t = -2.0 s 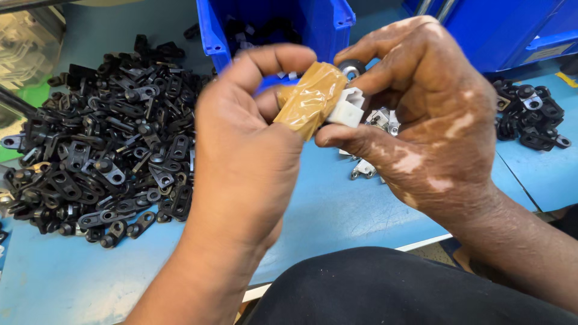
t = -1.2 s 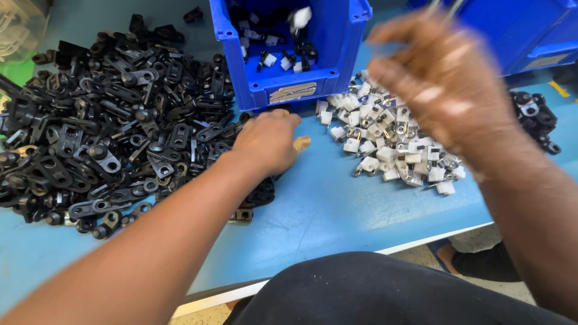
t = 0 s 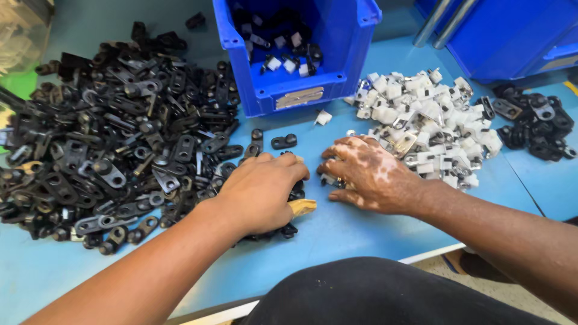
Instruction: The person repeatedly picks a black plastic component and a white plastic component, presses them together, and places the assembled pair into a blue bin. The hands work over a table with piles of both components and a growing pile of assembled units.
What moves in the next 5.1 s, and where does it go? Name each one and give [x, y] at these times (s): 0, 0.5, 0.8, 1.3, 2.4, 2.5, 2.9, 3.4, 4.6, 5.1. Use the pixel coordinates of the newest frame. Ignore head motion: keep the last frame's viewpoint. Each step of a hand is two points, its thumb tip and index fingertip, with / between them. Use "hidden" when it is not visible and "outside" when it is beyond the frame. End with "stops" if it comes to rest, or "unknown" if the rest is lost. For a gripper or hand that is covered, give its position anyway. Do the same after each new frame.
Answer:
blue plastic bin: [296, 54] [296, 54] [296, 54] [279, 71] [274, 96] stops
handful of white plastic components: [332, 179] [331, 183] [320, 162] [320, 162] [320, 162] [320, 162] [320, 162] hidden hidden hidden
black plastic link 1: hidden [204, 268] [204, 268] [204, 268] [190, 251] [202, 254] [227, 230] [271, 191] [254, 195] [258, 162]
white block with metal tab 1: hidden hidden hidden hidden [334, 201] [333, 199] [378, 263] [348, 176] [297, 145] [311, 121]
left hand: [298, 209]/[297, 181] [282, 174]/[292, 154] [293, 132]/[286, 114] [280, 121]/[284, 113] [192, 277]/[206, 241] [218, 253]/[215, 237] [231, 232]/[243, 204] [266, 176]/[283, 163] [273, 129]/[262, 93] [238, 140]/[244, 122]
right hand: [330, 198]/[321, 169] [321, 174]/[311, 159] [346, 168]/[358, 131] [329, 196]/[327, 156] [334, 212]/[329, 195] [336, 210]/[331, 192] [397, 256]/[376, 251] [352, 197]/[351, 173] [284, 179]/[309, 126] [289, 149]/[324, 119]

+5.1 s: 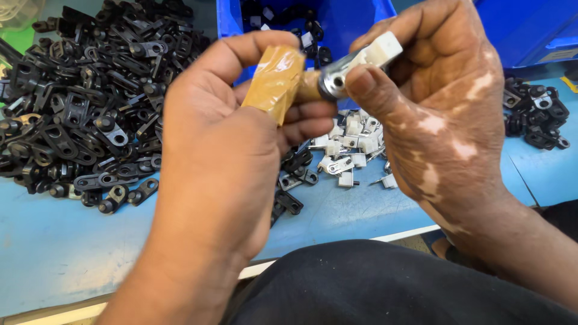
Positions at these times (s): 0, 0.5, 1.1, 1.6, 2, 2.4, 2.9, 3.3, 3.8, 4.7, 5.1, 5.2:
black plastic link 1: [331, 83] [347, 61] [329, 102] [360, 72] hidden hidden hidden hidden hidden hidden hidden hidden
white block with metal tab 1: [375, 54] [401, 62] [350, 95] [366, 90] hidden hidden hidden hidden hidden hidden hidden hidden
black plastic link 2: hidden hidden hidden hidden [295, 193] [293, 162] [309, 152] [340, 141] [347, 122] [356, 117] [355, 88] [372, 82]
white block with metal tab 2: hidden hidden hidden hidden [333, 155] [330, 155] [368, 221] [357, 114] [359, 100] [384, 78] [404, 74] [402, 74]
left hand: [290, 75]/[292, 60] [337, 51]/[317, 15] [335, 60]/[320, 29] [321, 116]/[319, 64] [296, 195]/[298, 178] [284, 155]/[293, 135] [296, 160]/[305, 126] [317, 120]/[332, 118] [326, 102]/[342, 103] [351, 94]/[350, 70] [337, 85]/[329, 66] [333, 103]/[326, 68]
right hand: [356, 77]/[389, 53] [361, 64]/[373, 61] [336, 116]/[358, 75] [338, 119]/[381, 73] [347, 134]/[353, 101] [341, 166]/[340, 153] [367, 229]/[363, 221] [371, 132]/[367, 110] [363, 109]/[358, 87] [370, 95]/[393, 50] [373, 87]/[381, 67] [370, 88]/[381, 66]

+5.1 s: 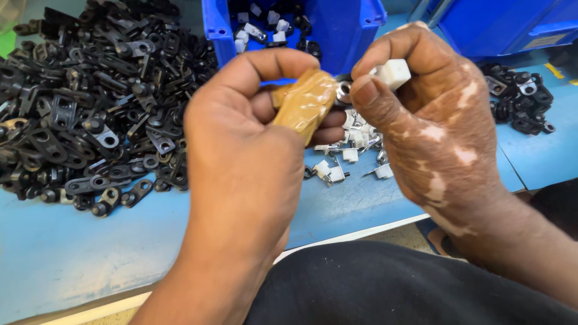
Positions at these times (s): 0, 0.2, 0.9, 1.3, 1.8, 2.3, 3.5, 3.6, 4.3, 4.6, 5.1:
black plastic link 2: [341, 90] [358, 83] [375, 75] [353, 103] hidden hidden hidden hidden hidden hidden hidden
white block with metal tab 2: [390, 74] [389, 74] [361, 114] [366, 118] [278, 53] hidden hidden hidden hidden hidden hidden
black plastic link 3: hidden hidden hidden hidden [270, 196] [270, 210] [312, 131] [309, 126] [324, 80] [338, 94] [343, 87]
white block with metal tab 3: hidden hidden hidden [324, 166] [324, 166] [341, 151] [331, 109] [333, 112] [344, 58] [360, 59] [371, 37]
left hand: [323, 87]/[314, 68] [320, 106]/[312, 71] [354, 81]/[352, 45] [305, 146]/[327, 88] [260, 212]/[268, 198] [254, 220]/[256, 199] [283, 133]/[306, 132] [286, 127]/[310, 132] [306, 115]/[305, 44] [326, 81]/[306, 43] [326, 67]/[309, 27]
right hand: [358, 89]/[366, 68] [356, 90]/[366, 67] [337, 144]/[389, 88] [330, 155]/[359, 98] [338, 177]/[335, 157] [338, 165]/[335, 145] [341, 125]/[337, 93] [348, 130]/[341, 102] [345, 89]/[346, 42] [358, 99]/[390, 53] [349, 70]/[392, 41]

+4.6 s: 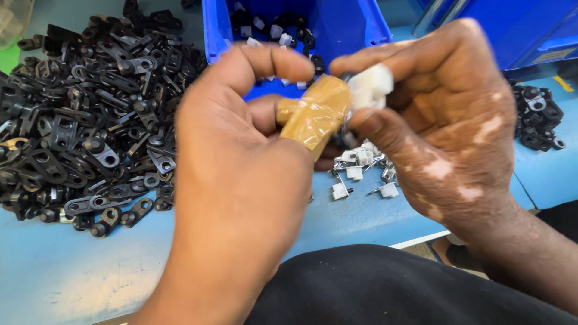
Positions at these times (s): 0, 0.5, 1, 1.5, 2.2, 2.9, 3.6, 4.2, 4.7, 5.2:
black plastic link 3: [345, 113] [350, 108] [351, 51] [343, 107] hidden hidden hidden hidden hidden hidden
white block with metal tab 3: [370, 88] [383, 72] [409, 56] [378, 88] [383, 127] hidden hidden hidden hidden hidden
black plastic link 4: hidden hidden hidden hidden hidden [315, 183] [314, 187] [343, 139] [334, 141] [335, 111]
white block with metal tab 4: [340, 191] [340, 191] [340, 191] [340, 191] [340, 191] [351, 174] [344, 166] [363, 109] [346, 118] [357, 97]
left hand: [333, 100]/[314, 63] [334, 89]/[318, 50] [311, 81]/[301, 56] [344, 64]/[323, 9] [333, 132]/[339, 108] [307, 176]/[293, 163] [308, 175]/[303, 167] [311, 119]/[330, 119] [309, 133]/[321, 124] [313, 132]/[309, 99]
right hand: [365, 119]/[396, 74] [357, 93]/[398, 64] [370, 78]/[385, 64] [355, 108]/[366, 64] [342, 140]/[379, 92] [347, 186]/[348, 169] [343, 174]/[343, 164] [366, 129]/[375, 95] [353, 128]/[346, 100] [361, 123]/[381, 72]

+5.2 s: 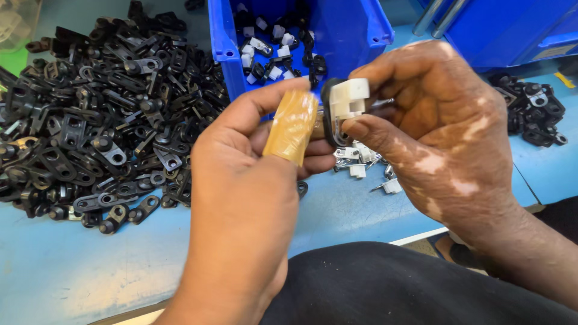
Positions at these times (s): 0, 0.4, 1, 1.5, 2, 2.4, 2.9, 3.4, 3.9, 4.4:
black plastic link 4: [331, 112] [374, 64] [397, 71] [349, 113] [391, 71] [382, 88] [372, 108] [364, 138] [310, 70] hidden
white block with metal tab 4: [350, 97] [400, 59] [469, 57] [389, 111] [394, 122] [377, 130] [397, 106] [386, 138] [321, 69] [321, 69]
black plastic link 5: hidden hidden hidden hidden hidden hidden hidden hidden [307, 173] [327, 210]
white block with metal tab 5: hidden hidden hidden hidden hidden hidden hidden hidden [356, 161] [374, 224]
left hand: [308, 134]/[304, 100] [363, 83]/[339, 31] [366, 75]/[348, 34] [360, 40]/outside [345, 119]/[335, 62] [342, 137]/[327, 99] [339, 131]/[340, 131] [308, 158]/[335, 142] [294, 182]/[293, 169] [313, 202]/[334, 182]
right hand: [353, 123]/[371, 72] [380, 95]/[417, 50] [422, 74]/[427, 52] [372, 142]/[396, 91] [341, 164]/[400, 93] [362, 173]/[377, 129] [374, 150]/[393, 89] [349, 191]/[364, 136] [349, 173]/[360, 152] [396, 239]/[375, 229]

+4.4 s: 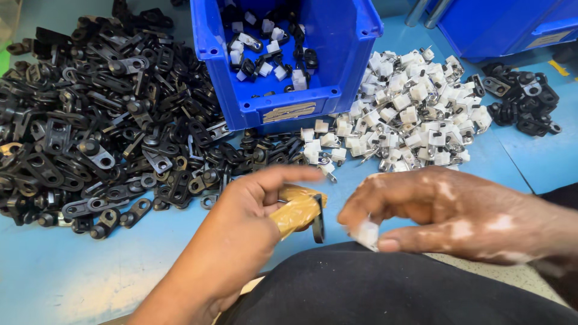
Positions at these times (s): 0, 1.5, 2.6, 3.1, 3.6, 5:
black plastic link 5: [318, 219] [317, 107] [323, 119] [326, 95] [315, 70] [311, 73]
white block with metal tab 5: [366, 234] [335, 96] [355, 92] [385, 74] [378, 58] [314, 93]
left hand: [302, 213]/[324, 190] [317, 133]/[315, 81] [304, 102]/[295, 76] [305, 87]/[299, 40] [279, 125]/[267, 84] [251, 222]/[238, 202]
right hand: [388, 251]/[367, 238] [338, 110]/[339, 87] [335, 114]/[370, 54] [333, 97]/[346, 74] [329, 65]/[337, 45] [330, 126]/[336, 52]

